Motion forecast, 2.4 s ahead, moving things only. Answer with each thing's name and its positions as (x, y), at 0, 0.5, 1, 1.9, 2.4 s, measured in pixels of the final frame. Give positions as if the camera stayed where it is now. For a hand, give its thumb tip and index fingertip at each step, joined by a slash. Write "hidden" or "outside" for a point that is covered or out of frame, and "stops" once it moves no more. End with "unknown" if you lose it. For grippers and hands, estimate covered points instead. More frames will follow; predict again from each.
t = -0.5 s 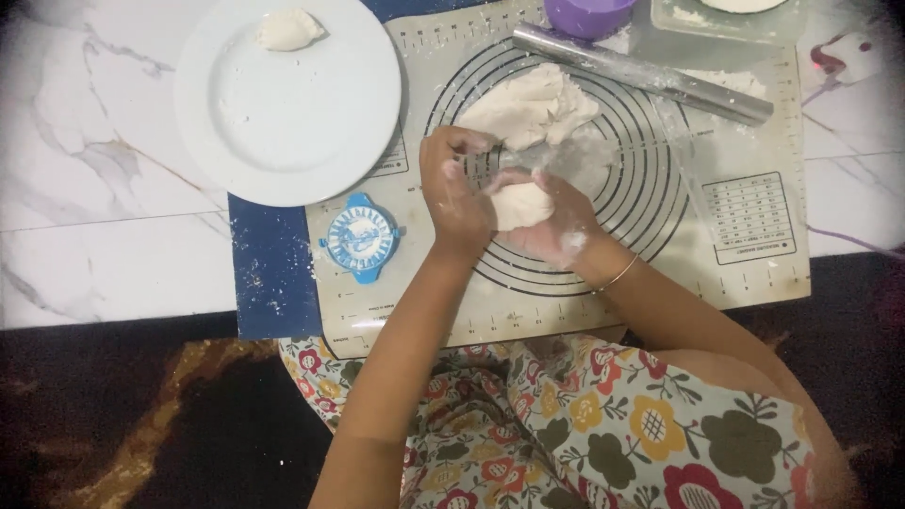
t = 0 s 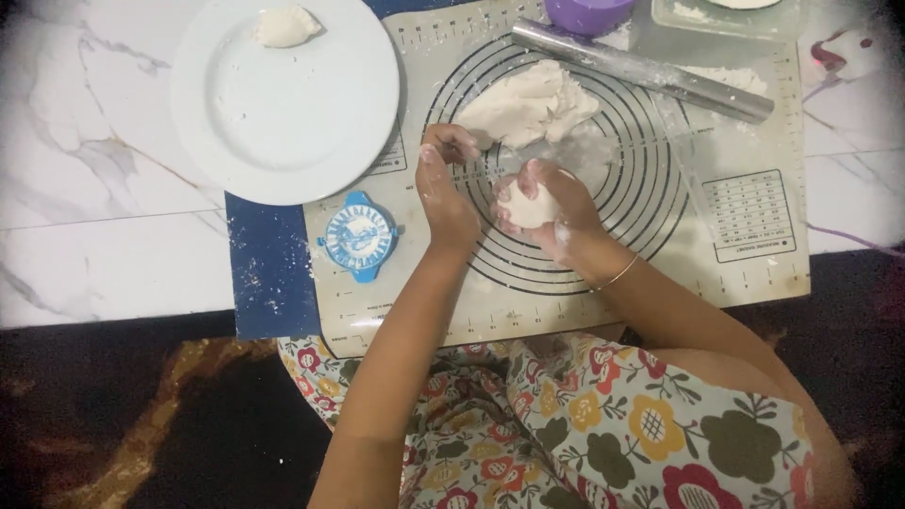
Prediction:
small white dough ball: (530, 204) (540, 200) (532, 189) (489, 190) (480, 193)
left hand: (415, 150)/(469, 144) (416, 150)/(475, 150) (484, 140)/(499, 138) (466, 140)/(500, 144) (436, 146)/(494, 161)
right hand: (525, 176)/(537, 199) (529, 185)/(546, 187) (555, 154)/(519, 165) (520, 216)/(514, 150) (540, 217)/(516, 162)

